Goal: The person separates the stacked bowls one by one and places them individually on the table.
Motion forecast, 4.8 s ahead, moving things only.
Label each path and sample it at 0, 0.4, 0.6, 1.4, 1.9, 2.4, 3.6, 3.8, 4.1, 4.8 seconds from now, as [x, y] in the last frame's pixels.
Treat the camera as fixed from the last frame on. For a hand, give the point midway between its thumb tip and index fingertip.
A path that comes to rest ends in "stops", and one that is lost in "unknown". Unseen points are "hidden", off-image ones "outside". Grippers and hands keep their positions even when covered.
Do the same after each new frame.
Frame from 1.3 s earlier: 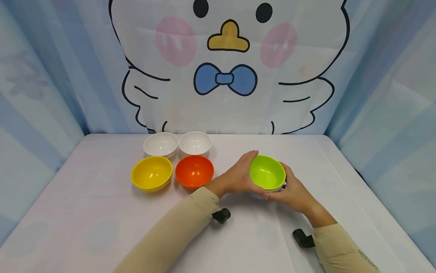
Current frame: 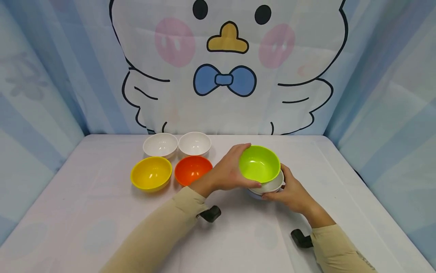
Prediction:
green bowl: [260, 165] [240, 167] [228, 167] [180, 177] [158, 187] [144, 201] [141, 216] stops
left hand: [257, 163] [238, 165] [226, 166] [181, 176] [159, 185] [147, 198] [144, 213] [143, 214] [142, 213] [150, 191]

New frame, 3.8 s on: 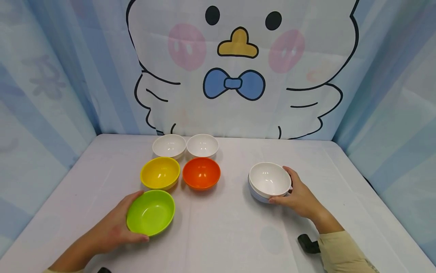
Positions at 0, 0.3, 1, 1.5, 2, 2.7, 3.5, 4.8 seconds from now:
left hand: [152, 212] [151, 212] [160, 190] [208, 171] [233, 170] [248, 170] [263, 182] [266, 183]
right hand: [277, 181] [277, 181] [277, 181] [277, 181] [275, 182] [273, 185] [273, 186] [271, 188]

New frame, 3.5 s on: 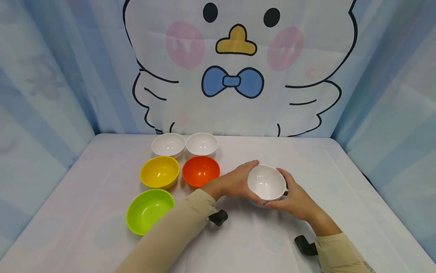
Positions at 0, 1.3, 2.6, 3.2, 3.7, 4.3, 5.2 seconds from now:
white bowl: [266, 183] [268, 183] [256, 175] [239, 186] [216, 192] [206, 203] [203, 212]
white bowl: hidden hidden [272, 190] [267, 186] [264, 186] stops
left hand: [262, 180] [265, 181] [253, 173] [236, 184] [215, 190] [204, 201] [203, 211]

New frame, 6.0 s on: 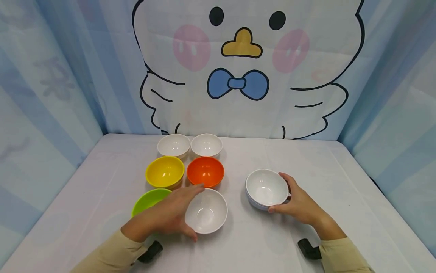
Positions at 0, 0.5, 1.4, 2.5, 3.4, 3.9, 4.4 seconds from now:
white bowl: [267, 188] [267, 189] [266, 192] [270, 192] [265, 178] [234, 169] [206, 169]
blue bowl: [262, 206] [261, 207] [264, 212] [269, 212] [266, 200] [261, 191] [255, 188]
left hand: [205, 211] [217, 194] [261, 186] [267, 191] [261, 176] [233, 168] [205, 168]
right hand: [275, 189] [274, 189] [273, 193] [273, 196] [271, 194] [265, 189] [260, 187]

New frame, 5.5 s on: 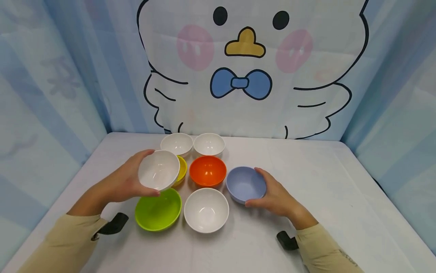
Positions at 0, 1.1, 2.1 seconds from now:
white bowl: [159, 171] [126, 178] [130, 184]
left hand: [161, 170] [129, 177] [131, 184]

